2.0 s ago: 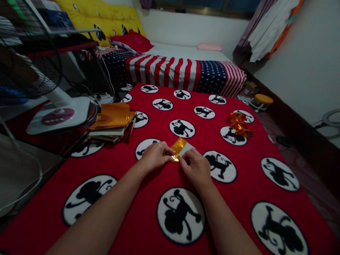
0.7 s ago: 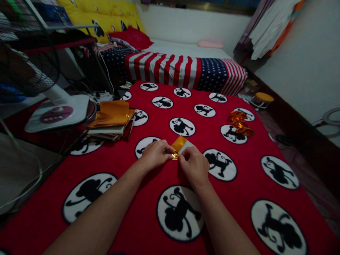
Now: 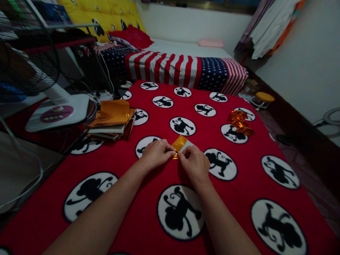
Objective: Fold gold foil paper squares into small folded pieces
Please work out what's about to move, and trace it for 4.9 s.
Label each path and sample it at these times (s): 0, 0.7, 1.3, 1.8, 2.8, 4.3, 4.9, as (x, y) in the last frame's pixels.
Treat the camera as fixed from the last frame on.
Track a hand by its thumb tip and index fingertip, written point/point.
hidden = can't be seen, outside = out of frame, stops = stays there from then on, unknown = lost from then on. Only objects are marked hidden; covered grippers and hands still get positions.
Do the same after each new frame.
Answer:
left hand: (174, 153)/(174, 153) (177, 156)/(174, 154) (179, 155)/(174, 154) (177, 156)/(174, 154) (173, 158)/(174, 153) (173, 144)/(169, 146) (174, 153)/(170, 147)
right hand: (181, 153)/(183, 157) (182, 153)/(184, 157) (180, 155)/(187, 152) (191, 156)/(182, 152) (182, 161)/(176, 155) stops

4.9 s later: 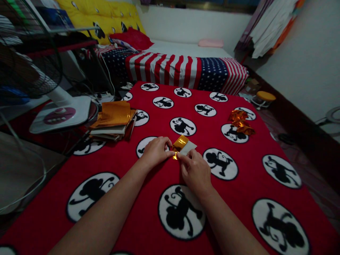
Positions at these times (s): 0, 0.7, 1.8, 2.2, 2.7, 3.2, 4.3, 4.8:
gold foil paper square with pale backing: (183, 147) (183, 146) (183, 147) (182, 147) (188, 145) (186, 150) (183, 170) (181, 163)
left hand: (175, 153)/(170, 147) (176, 157)/(171, 148) (175, 156)/(170, 147) (175, 158)/(170, 146) (177, 152)/(173, 150) (177, 144)/(176, 146) (182, 154)/(180, 159) (177, 147)/(174, 152)
right hand: (182, 160)/(178, 157) (183, 160)/(177, 154) (187, 156)/(179, 153) (194, 153)/(193, 146) (193, 147)/(197, 142) (196, 144)/(195, 144) (185, 155)/(184, 162) (192, 154)/(188, 149)

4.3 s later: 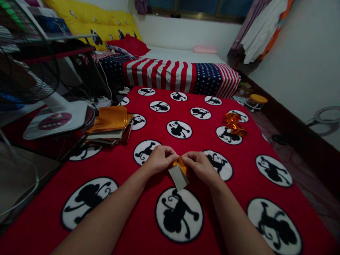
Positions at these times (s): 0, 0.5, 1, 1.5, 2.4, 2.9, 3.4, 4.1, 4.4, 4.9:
gold foil paper square with pale backing: (179, 173) (178, 165) (171, 170) (169, 167) (172, 166) (172, 166) (171, 165) stops
left hand: (178, 156)/(176, 161) (174, 150)/(171, 155) (170, 154)/(166, 157) (173, 153)/(174, 153) (171, 174)/(175, 171) (170, 181)/(172, 175) (170, 181)/(171, 177) (168, 178)/(167, 180) (166, 177)/(166, 181) (165, 174)/(166, 179)
right hand: (181, 157)/(180, 164) (187, 156)/(184, 151) (182, 167)/(177, 165) (179, 172)/(171, 172) (180, 172)/(177, 175) (178, 174)/(174, 174) (176, 175)/(175, 174) (174, 169)/(177, 172) stops

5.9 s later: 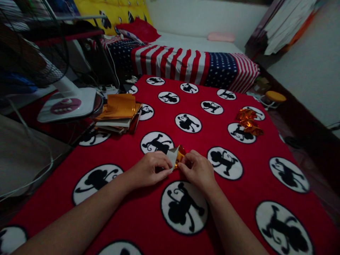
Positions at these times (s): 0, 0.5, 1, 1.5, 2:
left hand: (171, 171)/(170, 176) (167, 167)/(178, 172) (168, 169)/(176, 175) stops

